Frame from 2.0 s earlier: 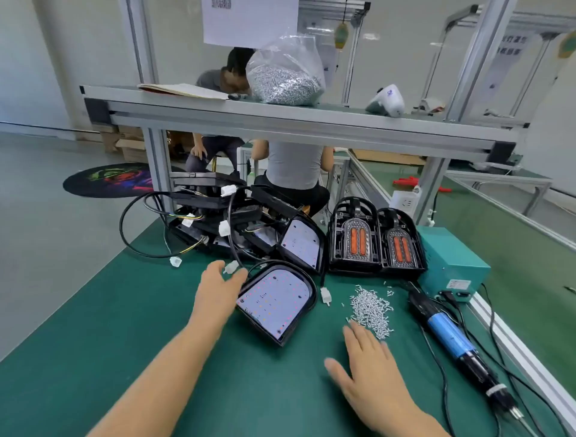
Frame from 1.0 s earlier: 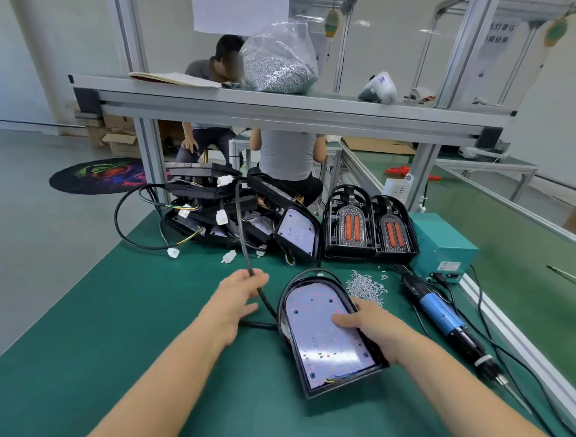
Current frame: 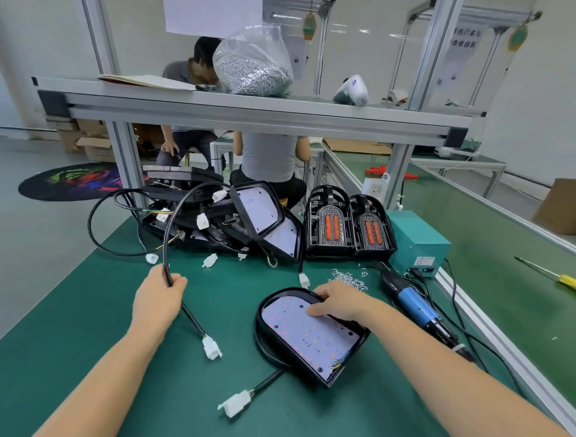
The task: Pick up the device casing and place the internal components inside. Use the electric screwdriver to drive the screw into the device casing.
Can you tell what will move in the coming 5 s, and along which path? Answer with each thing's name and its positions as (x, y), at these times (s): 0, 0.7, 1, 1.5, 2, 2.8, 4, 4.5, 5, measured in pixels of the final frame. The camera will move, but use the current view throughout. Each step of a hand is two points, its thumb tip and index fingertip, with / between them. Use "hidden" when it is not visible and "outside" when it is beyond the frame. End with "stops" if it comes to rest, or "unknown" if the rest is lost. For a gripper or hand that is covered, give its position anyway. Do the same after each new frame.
black device casing with white LED board: (311, 335) (304, 331) (304, 318) (293, 313) (292, 308) (301, 318) (319, 308) stops
black insert with orange reflectors: (328, 223) (328, 223) (332, 210) (312, 251) (300, 303) (323, 306) stops
blue and black electric screwdriver: (419, 308) (419, 308) (419, 308) (419, 308) (419, 308) (420, 303) (468, 277) (546, 244) (473, 223)
left hand: (181, 278)/(174, 270) (251, 305)/(248, 287) (250, 301)/(255, 303) (253, 294)/(255, 295) (263, 277)/(274, 278) (253, 298)/(253, 282) (323, 282)/(328, 286) (336, 263)/(335, 256) (327, 275)/(334, 274)
right hand: (307, 310)/(319, 311) (323, 230)/(362, 209) (306, 231)/(353, 207) (311, 297)/(335, 240) (297, 349)/(322, 281) (411, 307)/(424, 302) (436, 279)/(437, 265) (517, 221)/(533, 208) (461, 197)/(471, 184)

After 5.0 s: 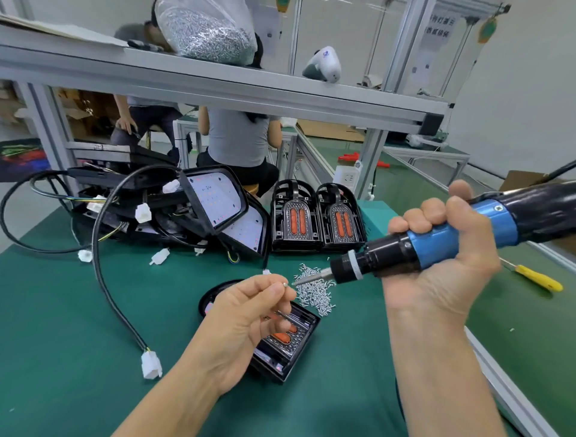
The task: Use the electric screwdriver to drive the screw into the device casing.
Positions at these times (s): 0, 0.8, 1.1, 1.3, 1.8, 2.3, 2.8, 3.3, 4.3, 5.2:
black device casing with white LED board: (270, 341) (270, 341) (270, 341) (270, 341) (270, 341) (266, 333) (262, 330) (257, 330) (263, 332) (265, 331)
black insert with orange reflectors: (281, 335) (281, 335) (281, 335) (281, 335) (281, 335) (270, 333) (266, 329) (264, 327) (267, 329) (270, 325)
blue and black electric screwdriver: (455, 236) (436, 238) (435, 242) (436, 243) (442, 258) (375, 249) (347, 245) (322, 242) (290, 237) (420, 242)
small silver screw: (289, 285) (284, 289) (286, 289) (285, 284) (308, 299) (283, 298) hidden hidden hidden hidden
left hand: (284, 291)/(293, 289) (284, 294)/(294, 292) (285, 294)/(293, 290) (284, 289)/(290, 287) (212, 262)/(193, 255) (260, 311)/(246, 296) (268, 309)/(248, 288) (268, 307)/(248, 287) (262, 307)/(250, 292) (265, 286)/(260, 262)
right hand: (439, 203)/(451, 187) (417, 207)/(432, 188) (414, 213)/(428, 194) (413, 217)/(430, 195) (419, 235)/(438, 218) (349, 234)/(368, 217) unknown

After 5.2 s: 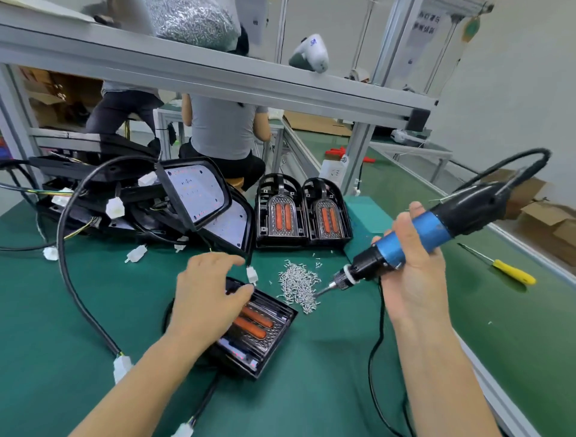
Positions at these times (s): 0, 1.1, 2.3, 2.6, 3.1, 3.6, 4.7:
blue and black electric screwdriver: (412, 240) (395, 266) (416, 257) (416, 255) (399, 247) (397, 247) (348, 254)
small silver screw: hidden hidden (277, 258) (244, 268) (249, 287) (260, 284) (285, 311)
left hand: (250, 282)/(246, 257) (349, 277)/(353, 262) (269, 257)/(277, 252) (242, 270)/(246, 265) (248, 295)/(255, 288) (254, 295)/(268, 286) (262, 305)/(272, 309)
right hand: (395, 215)/(410, 203) (411, 221)/(406, 234) (444, 211)/(432, 219) (460, 211)/(435, 215) (412, 206)/(411, 206) (405, 208)/(403, 202) (329, 232)/(336, 231)

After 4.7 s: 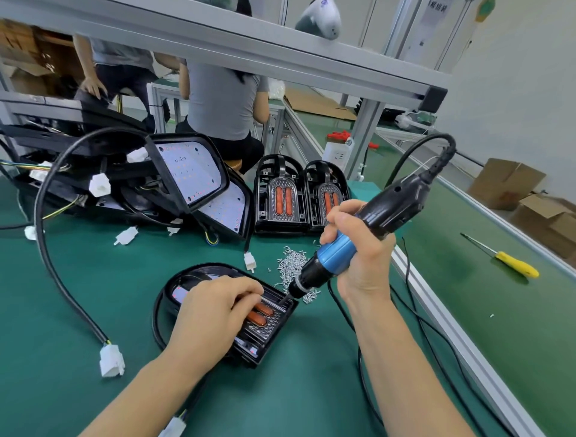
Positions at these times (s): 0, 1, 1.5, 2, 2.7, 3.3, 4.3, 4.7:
blue and black electric screwdriver: (351, 241) (420, 252) (386, 248) (402, 236) (417, 252) (443, 246) (383, 230) (346, 223)
small silver screw: hidden hidden hidden hidden hidden (283, 262) (226, 274) (202, 274)
left hand: (257, 294)/(267, 298) (273, 271)/(287, 275) (283, 285)/(291, 290) (331, 239)/(342, 245) (282, 260)/(291, 267) (285, 271)/(284, 262) (224, 284)/(231, 269) (187, 269)/(189, 255)
right hand: (330, 217)/(339, 216) (405, 224)/(414, 222) (372, 221)/(382, 214) (399, 205)/(408, 202) (399, 221)/(416, 211) (442, 208)/(459, 198) (390, 184)/(402, 178) (339, 185)/(355, 173)

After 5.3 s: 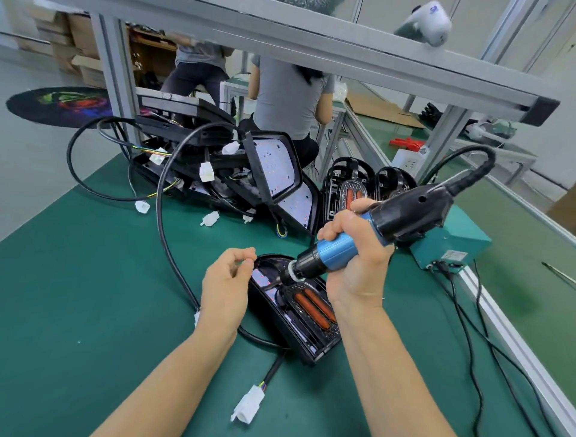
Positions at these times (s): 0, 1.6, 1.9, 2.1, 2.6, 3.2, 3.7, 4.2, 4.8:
black device casing with white LED board: (292, 308) (311, 311) (311, 311) (311, 311) (311, 311) (311, 311) (298, 310) (297, 311) (301, 311)
black insert with orange reflectors: (304, 306) (319, 310) (319, 310) (319, 310) (319, 310) (319, 310) (308, 309) stops
blue and black electric screwdriver: (351, 243) hidden (530, 289) (550, 289) (540, 280) (502, 281) (435, 317) (432, 317) (547, 313)
small silver screw: hidden hidden hidden hidden (337, 283) (326, 306) (313, 354) hidden hidden
left hand: (247, 260)/(258, 255) (333, 267)/(336, 275) (327, 266)/(335, 274) (356, 262)/(359, 268) (332, 296)/(337, 281) (309, 296)/(315, 288) (286, 292)/(291, 303) (285, 292)/(288, 301) (279, 286)/(285, 295)

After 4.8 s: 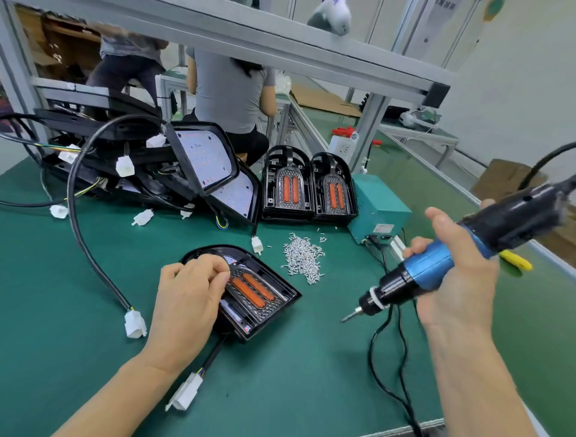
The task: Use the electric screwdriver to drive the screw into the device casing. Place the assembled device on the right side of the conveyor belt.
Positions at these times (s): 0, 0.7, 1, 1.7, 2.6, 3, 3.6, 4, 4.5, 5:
black device casing with white LED board: (243, 292) (262, 290) (262, 290) (262, 290) (236, 299) (236, 295) (260, 264) (359, 235) (493, 257) (507, 268)
black insert with orange reflectors: (248, 289) (274, 292) (274, 292) (274, 292) (242, 297) (239, 295) (261, 272) (358, 242) (490, 260) (504, 267)
blue and black electric screwdriver: (441, 261) (401, 292) (396, 297) (396, 300) (377, 295) stops
left hand: (221, 272)/(227, 279) (299, 241)/(298, 253) (290, 248)/(297, 254) (227, 198)/(222, 212) (170, 356)/(200, 336) (146, 327)/(168, 325) (196, 270)/(216, 242) (326, 237)/(322, 205) (455, 247)/(452, 227) (477, 260)/(454, 249)
right hand: (429, 218)/(457, 206) (372, 264)/(399, 268) (366, 269)/(393, 269) (360, 263)/(388, 254) (241, 307)/(256, 292) (236, 306)/(251, 291) (257, 288)/(289, 249) (361, 248)/(373, 230) (495, 272)/(495, 263) (505, 278)/(505, 282)

